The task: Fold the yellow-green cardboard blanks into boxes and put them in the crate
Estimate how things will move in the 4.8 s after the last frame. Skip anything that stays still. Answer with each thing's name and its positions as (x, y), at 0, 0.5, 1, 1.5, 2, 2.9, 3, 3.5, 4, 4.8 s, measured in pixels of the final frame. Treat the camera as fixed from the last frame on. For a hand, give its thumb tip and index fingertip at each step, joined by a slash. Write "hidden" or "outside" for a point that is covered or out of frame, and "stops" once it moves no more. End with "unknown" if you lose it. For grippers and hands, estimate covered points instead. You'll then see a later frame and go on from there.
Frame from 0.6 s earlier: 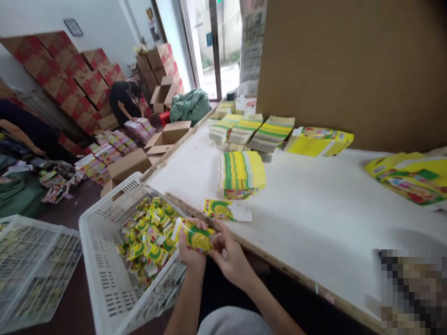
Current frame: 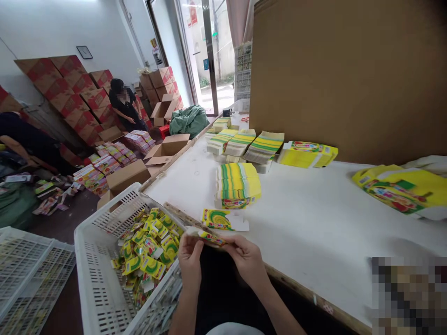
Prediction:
yellow-green cardboard box blank: (207, 237) (214, 250) (223, 255) (220, 245) (219, 249) (218, 249) (217, 249) (160, 230) hidden hidden
yellow-green cardboard box blank: (223, 221) (223, 221) (223, 221) (223, 221) (223, 221) (223, 221) (223, 221) (219, 220) (220, 219) (195, 241)
left hand: (198, 240)/(190, 230) (220, 264)/(211, 238) (229, 271)/(222, 242) (218, 256)/(212, 238) (221, 261)/(215, 238) (220, 262)/(215, 237) (223, 262)/(216, 237) (173, 239)/(154, 228) (199, 246)/(193, 234) (194, 246)/(196, 239)
right hand: (227, 243)/(222, 240) (229, 243)/(234, 219) (223, 247)/(216, 232) (226, 243)/(226, 222) (224, 255)/(217, 237) (219, 258)/(213, 240) (219, 259)/(213, 236) (227, 229)/(226, 220) (227, 228)/(230, 228) (203, 258)/(207, 244)

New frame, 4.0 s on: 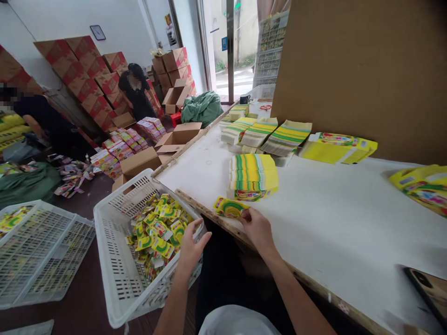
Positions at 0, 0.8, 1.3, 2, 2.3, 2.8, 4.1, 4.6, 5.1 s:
yellow-green cardboard box blank: (231, 207) (207, 225) (223, 222) (233, 250) (224, 245) (214, 235) (223, 235) (204, 231) (216, 229)
left hand: (209, 232)/(203, 220) (206, 231)/(207, 225) (195, 234)/(184, 222) (238, 258)/(235, 232) (231, 252)/(219, 218) (201, 228)/(186, 213) (216, 240)/(222, 220) (193, 226)/(209, 222) (211, 225)/(211, 225)
right hand: (238, 218)/(241, 218) (214, 243)/(218, 231) (239, 227)/(234, 227) (233, 233)/(225, 219) (225, 245)/(216, 225) (229, 241)/(220, 231) (227, 237)/(235, 238) (218, 255)/(220, 249) (233, 233)/(231, 238)

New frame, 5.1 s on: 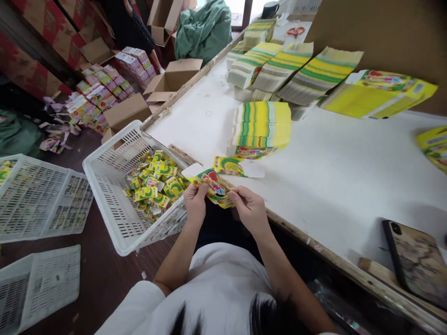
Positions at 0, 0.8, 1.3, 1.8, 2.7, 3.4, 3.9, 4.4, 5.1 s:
yellow-green cardboard box blank: (212, 187) (209, 189) (219, 187) (225, 197) (223, 190) (210, 184) hidden hidden hidden
yellow-green cardboard box blank: (236, 167) (236, 167) (236, 167) (236, 167) (236, 167) (236, 167) (235, 166) (201, 196) (214, 191)
left hand: (206, 182)/(206, 182) (213, 191)/(205, 182) (228, 206)/(209, 170) (230, 207)/(226, 183) (224, 200)/(214, 177) (212, 193)/(200, 175) (213, 193)/(205, 178) (201, 188)/(211, 185) (209, 186)/(207, 183)
right hand: (230, 191)/(227, 194) (217, 201)/(218, 191) (234, 192)/(224, 198) (234, 188)/(224, 187) (231, 192)/(226, 173) (219, 194)/(228, 167) (238, 175)/(243, 171) (211, 207)/(220, 208) (228, 196)/(231, 196)

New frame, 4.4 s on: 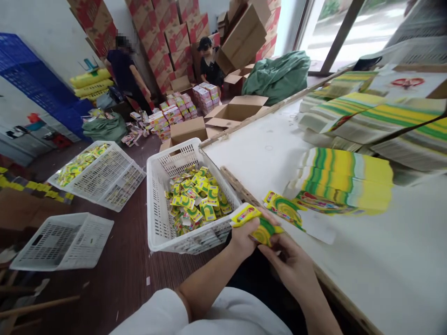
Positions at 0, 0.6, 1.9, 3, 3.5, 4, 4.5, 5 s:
yellow-green cardboard box blank: (257, 225) (269, 227) (285, 254) (265, 231) (241, 221) (245, 222) (245, 222) (249, 230)
left hand: (259, 216)/(267, 218) (265, 218)/(259, 214) (285, 273)/(297, 238) (261, 231)/(264, 223) (257, 248)/(251, 229) (241, 231)/(244, 223) (246, 231)/(242, 223) (244, 233)/(243, 229)
right hand: (259, 242)/(269, 248) (284, 238)/(286, 240) (294, 238)/(282, 223) (272, 240)/(283, 217) (306, 234)/(304, 224) (306, 230)/(304, 223) (297, 221)/(295, 211) (298, 221)/(303, 218)

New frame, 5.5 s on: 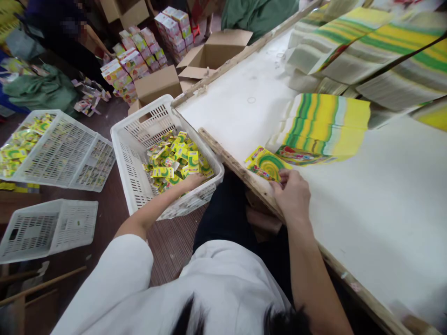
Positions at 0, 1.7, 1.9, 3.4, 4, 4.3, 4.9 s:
yellow-green cardboard box blank: (270, 166) (243, 186) (246, 187) (285, 223) (282, 204) (271, 203) (271, 208)
left hand: (205, 183)/(208, 178) (223, 185)/(244, 178) (227, 186)/(247, 176) (283, 238)/(295, 200) (269, 217)/(268, 187) (269, 217)/(265, 189) (270, 222)/(267, 194)
right hand: (273, 180)/(279, 175) (247, 210)/(248, 198) (251, 208)/(251, 200) (285, 205)/(282, 187) (282, 208)/(287, 185) (273, 210)/(273, 191) (274, 216)/(265, 204)

